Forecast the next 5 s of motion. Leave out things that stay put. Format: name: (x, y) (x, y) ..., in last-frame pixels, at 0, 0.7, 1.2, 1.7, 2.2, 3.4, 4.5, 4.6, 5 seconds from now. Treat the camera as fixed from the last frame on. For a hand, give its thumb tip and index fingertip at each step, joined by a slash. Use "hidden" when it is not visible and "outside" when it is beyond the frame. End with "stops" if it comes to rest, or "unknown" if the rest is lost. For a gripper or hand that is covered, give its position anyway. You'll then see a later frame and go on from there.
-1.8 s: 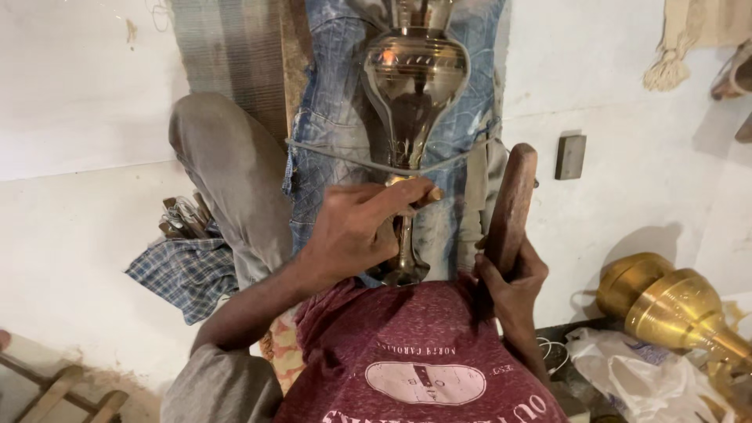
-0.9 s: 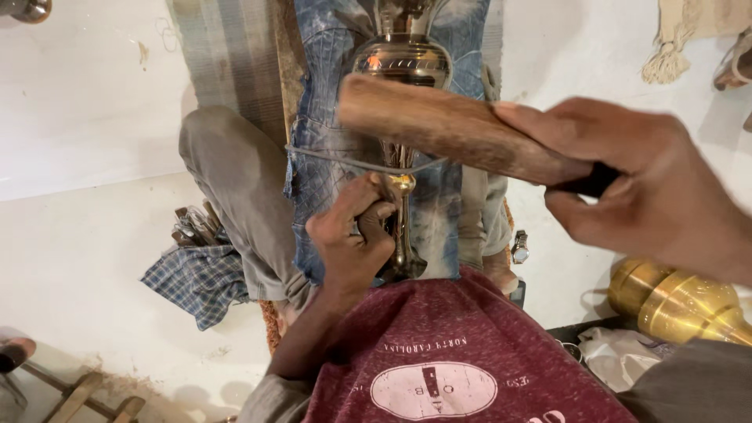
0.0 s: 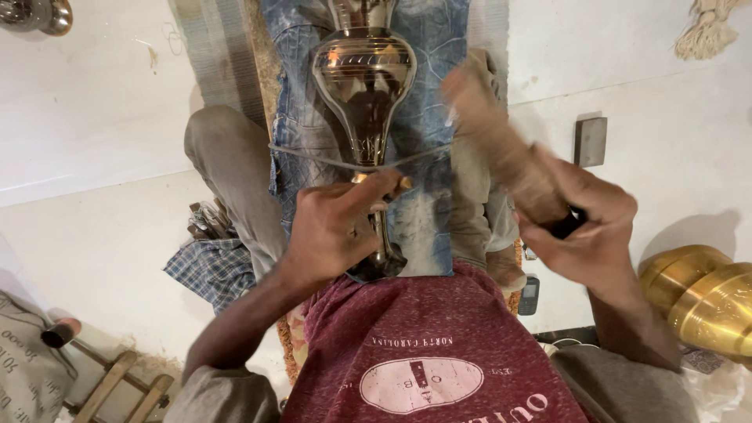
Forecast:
wooden mallet stick: (517, 159) (490, 240) (543, 296) (480, 193) (407, 136) (534, 222) (432, 106) (417, 103) (514, 147)
small metal chisel: (392, 192) (418, 208) (403, 234) (370, 195) (340, 191) (403, 211) (358, 190) (365, 190) (388, 193)
left hand: (368, 223)/(393, 171) (386, 199)/(438, 195) (381, 201)/(420, 223) (350, 206)/(372, 181) (334, 196)/(340, 187) (375, 202)/(414, 205) (349, 194)/(355, 181) (351, 194)/(362, 177) (363, 214)/(390, 181)
right hand: (522, 224)/(535, 164) (494, 287)/(516, 244) (494, 296)/(512, 279) (526, 231)/(489, 188) (455, 173)/(364, 114) (511, 265)/(530, 236) (496, 165)/(437, 92) (468, 164)/(421, 91) (518, 212)/(509, 160)

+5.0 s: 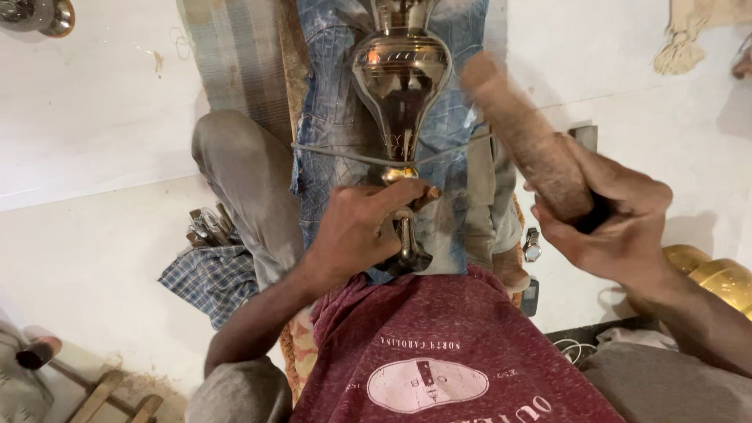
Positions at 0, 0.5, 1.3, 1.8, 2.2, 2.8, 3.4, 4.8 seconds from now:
wooden mallet stick: (543, 153) (567, 265) (527, 156) (518, 196) (534, 239) (505, 177) (553, 185) (574, 212)
small metal chisel: (419, 200) (417, 227) (392, 197) (401, 211) (407, 222) (399, 183) (420, 195) (406, 193)
left hand: (393, 222)/(424, 188) (399, 219)/(428, 216) (384, 204)/(396, 197) (386, 224)/(414, 197) (395, 223)/(417, 213) (386, 183)/(404, 163) (394, 204)/(422, 185) (384, 205)/(410, 187)
right hand: (545, 214)/(543, 163) (546, 279)/(577, 255) (557, 185)/(494, 146) (543, 218)/(525, 171) (545, 261)/(540, 219) (504, 233)/(523, 173) (556, 240)/(552, 184) (564, 253)/(558, 214)

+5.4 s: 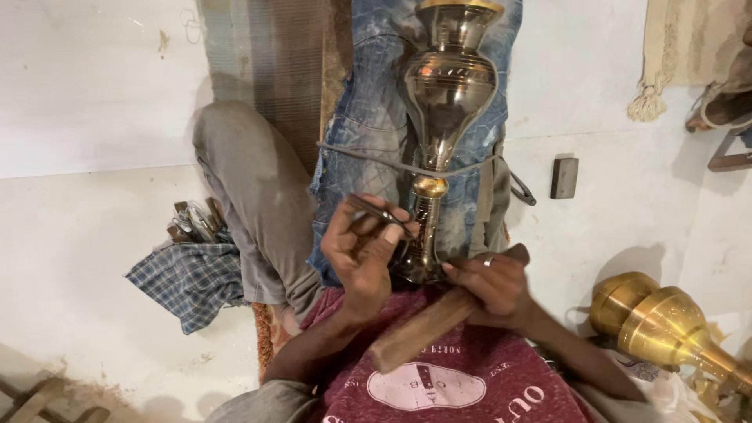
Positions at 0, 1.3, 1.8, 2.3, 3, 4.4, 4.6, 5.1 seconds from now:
wooden mallet stick: (447, 311) (512, 168) (516, 167) (534, 207) (522, 169) (559, 219) (528, 255) (511, 308)
small metal chisel: (382, 215) (417, 203) (431, 202) (430, 216) (409, 220) (444, 231) (440, 237) (448, 268)
left hand: (392, 224)/(381, 200) (409, 211)/(424, 196) (414, 219)/(434, 204) (408, 224)/(437, 209) (398, 225)/(413, 211) (410, 247)/(443, 220) (426, 243)/(449, 232) (426, 241)/(456, 265)
right hand: (449, 303)/(451, 268) (523, 219)/(532, 158) (551, 207)/(541, 146) (573, 249)/(557, 202) (565, 194)/(483, 157) (565, 261)/(593, 204) (539, 287)/(545, 251) (524, 310)/(528, 302)

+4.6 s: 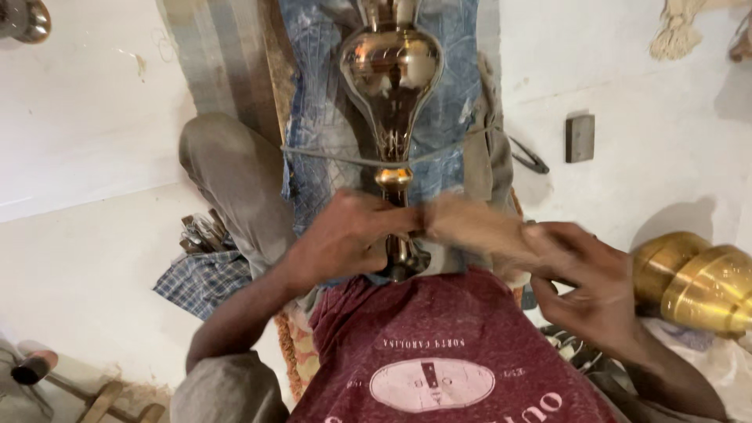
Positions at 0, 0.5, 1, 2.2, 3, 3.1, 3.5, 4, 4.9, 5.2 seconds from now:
wooden mallet stick: (517, 239) (510, 294) (505, 215) (414, 138) (495, 159) (515, 169) (500, 217) (471, 124) (480, 174) (510, 182)
small metal chisel: (412, 230) (424, 262) hidden (383, 218) (400, 218) (407, 220) (404, 227) (383, 216) (389, 218) (387, 225)
left hand: (399, 237)/(421, 224) (400, 236)/(432, 258) (375, 229)/(411, 212) (368, 223)/(374, 204) (384, 250)/(396, 208) (386, 252)/(402, 212) (383, 223)/(408, 214) (368, 226)/(382, 226) (372, 220)/(389, 214) (366, 223)/(391, 217)
right hand: (536, 271)/(531, 234) (528, 294)/(526, 287) (535, 230)/(513, 205) (478, 168)/(418, 114) (530, 192)/(513, 137) (553, 207)/(539, 167) (536, 255)/(522, 205) (511, 186)/(500, 118) (526, 208)/(480, 160) (531, 202)/(476, 171)

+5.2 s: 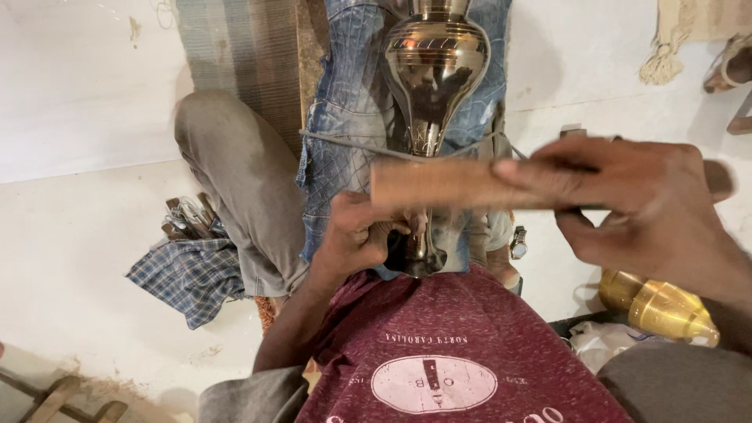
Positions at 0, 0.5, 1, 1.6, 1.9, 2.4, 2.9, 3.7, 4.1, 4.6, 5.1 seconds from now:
wooden mallet stick: (546, 184) (517, 135) (602, 261) (522, 130) (517, 133) (544, 152) (549, 203) (486, 169) (560, 141) (516, 118) (545, 157)
small metal chisel: (411, 220) (400, 218) (406, 183) (410, 181) (411, 183) (437, 177) (479, 184) (395, 183) (407, 182) (396, 189) (405, 198)
left hand: (388, 217)/(417, 211) (387, 222)/(399, 215) (422, 193)/(416, 179) (400, 191)/(402, 177) (401, 197)/(406, 177) (418, 217)/(435, 163) (441, 212)/(483, 163) (393, 186)/(406, 172) (396, 182)/(408, 173) (393, 209)/(397, 183) (390, 206)/(403, 192)
right hand: (560, 205)/(519, 170) (539, 165)/(469, 130) (492, 203)/(522, 192) (563, 185)/(571, 111) (590, 169)/(538, 134) (575, 206)/(577, 148) (540, 254)/(554, 199) (501, 229)/(520, 170) (582, 167)/(507, 115) (584, 169)/(473, 89) (587, 186)/(494, 137)

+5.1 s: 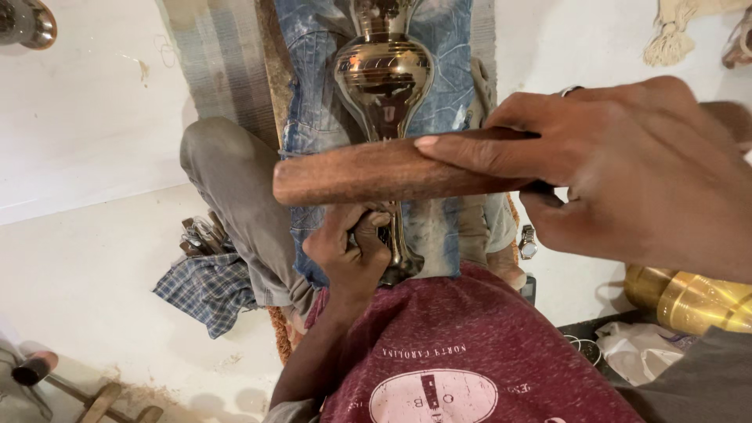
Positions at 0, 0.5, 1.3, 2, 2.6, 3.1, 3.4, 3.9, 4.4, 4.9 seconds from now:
wooden mallet stick: (493, 159) (450, 155) (516, 202) (488, 232) (417, 133) (480, 141) (457, 169) (466, 157) (466, 179) (510, 193)
small metal chisel: (376, 207) (378, 206) (429, 209) (366, 186) (368, 196) (363, 205) (361, 216) (374, 214) (383, 217) (392, 220)
left hand: (363, 216)/(372, 202) (363, 225)/(371, 196) (392, 230)/(430, 195) (375, 197)/(385, 180) (360, 200)/(372, 190) (360, 224)/(347, 188) (357, 233)/(353, 202) (361, 221)/(365, 202) (357, 239)/(369, 209) (387, 243)/(399, 202)
right hand: (541, 184)/(440, 144) (528, 190)/(488, 135) (515, 256)/(530, 205) (478, 275)/(499, 231) (496, 173)/(456, 120) (521, 167)/(411, 121) (522, 210)/(407, 158) (517, 187)/(431, 135) (526, 204)/(493, 165) (535, 214)/(517, 175)

